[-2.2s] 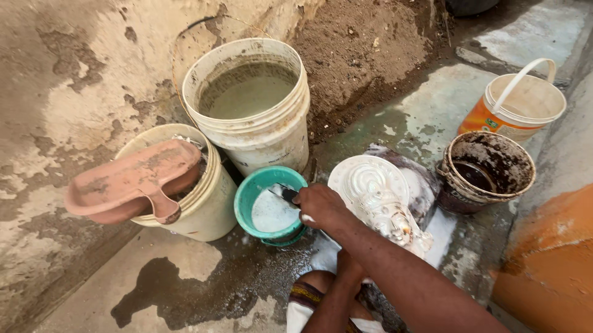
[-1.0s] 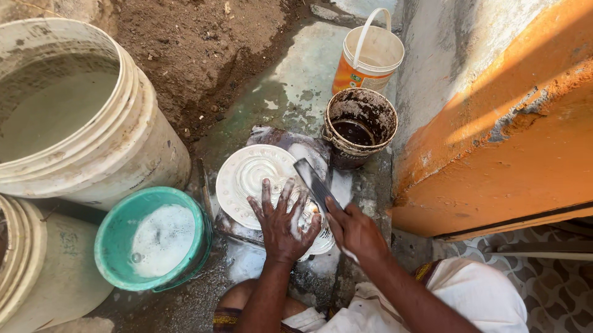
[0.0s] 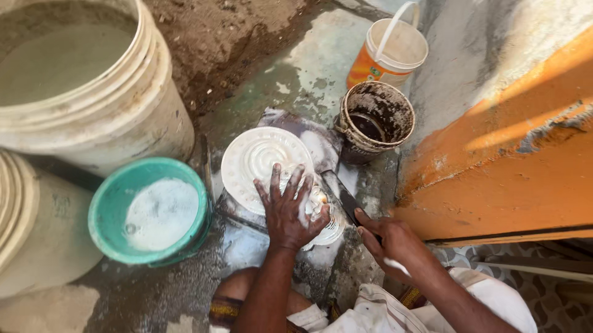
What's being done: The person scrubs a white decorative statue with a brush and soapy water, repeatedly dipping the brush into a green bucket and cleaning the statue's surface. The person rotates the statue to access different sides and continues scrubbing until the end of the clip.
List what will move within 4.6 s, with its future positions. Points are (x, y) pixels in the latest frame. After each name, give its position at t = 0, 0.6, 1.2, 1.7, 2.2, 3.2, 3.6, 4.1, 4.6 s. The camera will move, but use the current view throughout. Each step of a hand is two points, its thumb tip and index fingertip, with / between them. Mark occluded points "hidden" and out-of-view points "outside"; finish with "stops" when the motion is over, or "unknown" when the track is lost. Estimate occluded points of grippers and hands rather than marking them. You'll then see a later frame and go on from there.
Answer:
black-handled scrub brush: (346, 201) (349, 201) (383, 201) (351, 228) (338, 209) (339, 192) (342, 201) (335, 175) (335, 173)
white decorative statue: (278, 181) (281, 180) (280, 180) (278, 182) (273, 183) (266, 175) (264, 179) (265, 178) (269, 176)
left hand: (329, 207)/(315, 176) (323, 210)/(308, 178) (322, 210)/(310, 176) (322, 207)/(309, 175) (321, 203)/(307, 173) (320, 207)/(300, 176) (319, 197)/(301, 167) (318, 202)/(300, 172) (318, 202)/(300, 172)
right hand: (351, 217)/(351, 197) (356, 223)/(355, 206) (411, 243)/(398, 204) (358, 271)/(352, 221) (337, 271)/(346, 229) (332, 243)/(342, 213) (341, 245)/(344, 209) (339, 231)/(349, 196) (369, 231)/(359, 197)

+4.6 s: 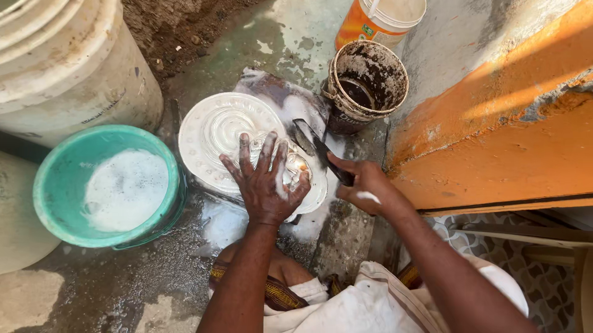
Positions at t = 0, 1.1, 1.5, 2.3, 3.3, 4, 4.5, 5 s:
black-handled scrub brush: (320, 148) (306, 151) (321, 186) (297, 132) (298, 145) (353, 174) (338, 187) (302, 197)
white decorative statue: (247, 151) (245, 139) (248, 142) (233, 124) (232, 132) (224, 138) (264, 143) (253, 138)
left hand: (301, 179)/(282, 146) (284, 179)/(281, 143) (281, 174)/(276, 141) (280, 157)/(269, 126) (275, 158)/(264, 125) (284, 159)/(234, 130) (284, 172)/(253, 125) (278, 157)/(259, 126)
right hand: (354, 210)/(344, 174) (335, 214)/(333, 179) (324, 222)/(325, 184) (317, 193)/(312, 154) (316, 191)/(308, 152) (364, 228)/(365, 188) (340, 231)/(348, 203) (302, 185)/(305, 168)

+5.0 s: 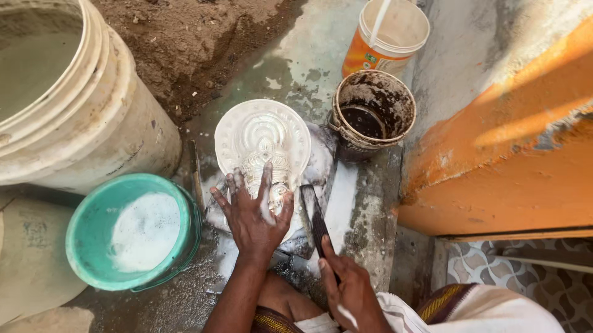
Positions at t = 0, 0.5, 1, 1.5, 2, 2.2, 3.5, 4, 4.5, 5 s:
black-handled scrub brush: (316, 222) (304, 177) (294, 150) (299, 152) (296, 149) (298, 152) (308, 209) (375, 193) (385, 231) (346, 217)
white decorative statue: (264, 165) (257, 157) (253, 148) (248, 145) (249, 150) (246, 142) (257, 158) (256, 153) (274, 174) (279, 178)
left hand: (290, 182)/(269, 153) (281, 179)/(269, 152) (278, 177)/(268, 154) (276, 178)/(265, 152) (275, 176)/(263, 151) (276, 178)/(263, 153) (278, 180)/(266, 155) (287, 184)/(243, 156) (298, 218)/(251, 169) (296, 214)/(245, 170)
right hand: (315, 210)/(320, 191) (311, 194)/(314, 178) (294, 178)/(302, 161) (303, 191)/(310, 169) (300, 181)/(307, 162) (305, 199)/(312, 177) (300, 217)/(308, 184) (367, 248)/(378, 210) (388, 268)/(396, 238) (363, 256)/(364, 226)

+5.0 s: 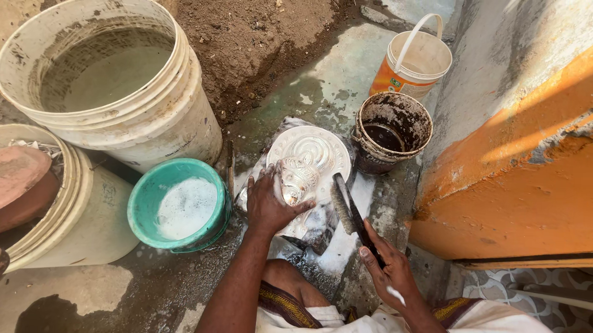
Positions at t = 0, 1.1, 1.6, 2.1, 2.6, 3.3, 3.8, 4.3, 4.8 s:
black-handled scrub brush: (353, 215) (338, 196) (296, 148) (324, 169) (338, 190) (361, 196) (317, 148) (306, 137) (319, 178)
white decorative statue: (300, 174) (297, 173) (296, 169) (306, 175) (301, 171) (297, 159) (292, 164) (290, 157) (295, 162)
left hand: (311, 205)/(273, 164) (313, 193)/(283, 158) (318, 198)/(288, 164) (316, 196)/(288, 161) (313, 192)/(284, 154) (311, 187)/(281, 148) (317, 193)/(295, 142) stops
right hand: (364, 249)/(368, 224) (344, 204)/(338, 183) (330, 192)/(324, 170) (339, 195)/(334, 176) (351, 211)/(347, 191) (368, 222)/(369, 202) (331, 180)/(333, 164) (310, 175)/(317, 157) (316, 185)/(320, 164)

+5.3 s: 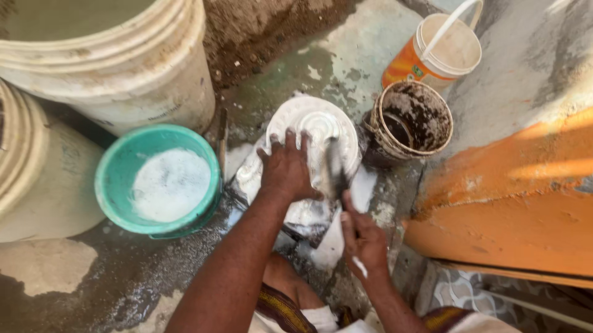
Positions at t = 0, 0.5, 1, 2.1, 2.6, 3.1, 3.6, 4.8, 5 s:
black-handled scrub brush: (338, 178) (383, 176) (354, 171) (343, 139) (396, 187) (402, 234) (439, 255) (436, 215) (428, 213)
white decorative statue: (301, 157) (298, 155) (300, 154) (296, 148) (294, 154) (302, 176) (316, 166) stops
left hand: (320, 199)/(301, 128) (321, 198)/(300, 128) (318, 197)/(300, 131) (320, 188)/(291, 129) (320, 187)/(292, 131) (289, 218)/(309, 153) (143, 323)/(134, 315) (148, 331)/(131, 311) outside/(123, 318)
right hand: (346, 215)/(350, 197) (367, 224)/(373, 204) (345, 212)/(350, 190) (338, 165)/(346, 140) (398, 237)/(403, 212) (406, 269)/(409, 240) (430, 292)/(446, 254) (432, 240)/(431, 242) (427, 242)/(430, 227)

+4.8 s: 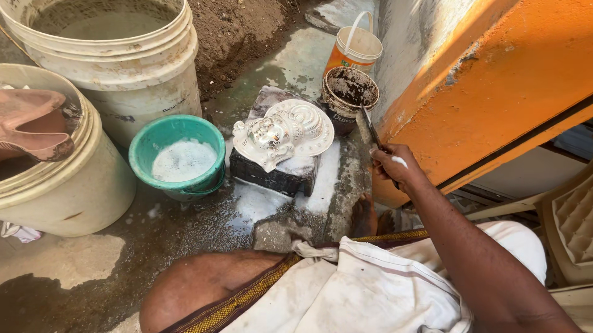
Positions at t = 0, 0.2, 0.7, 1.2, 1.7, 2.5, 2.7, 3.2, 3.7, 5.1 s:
black-handled scrub brush: (372, 135) (369, 141) (374, 124) (345, 120) (357, 110) (209, 136) (174, 151) (228, 153) (220, 155) (226, 158)
left hand: (181, 294)/(162, 284) (178, 299)/(156, 290) (166, 317)/(140, 311) outside outside (155, 172)/(124, 174) (159, 175)/(126, 164) (160, 172)/(128, 161) (163, 174)/(132, 162) (162, 186)/(135, 172)
right hand: (375, 150)/(376, 156) (374, 156)/(375, 153) (369, 150)/(382, 132) (342, 145)/(352, 126) (351, 144)/(358, 123) (241, 151)/(229, 136) (193, 160)/(193, 158) (201, 178)/(194, 180) (197, 183)/(198, 184) (196, 181)/(195, 181)

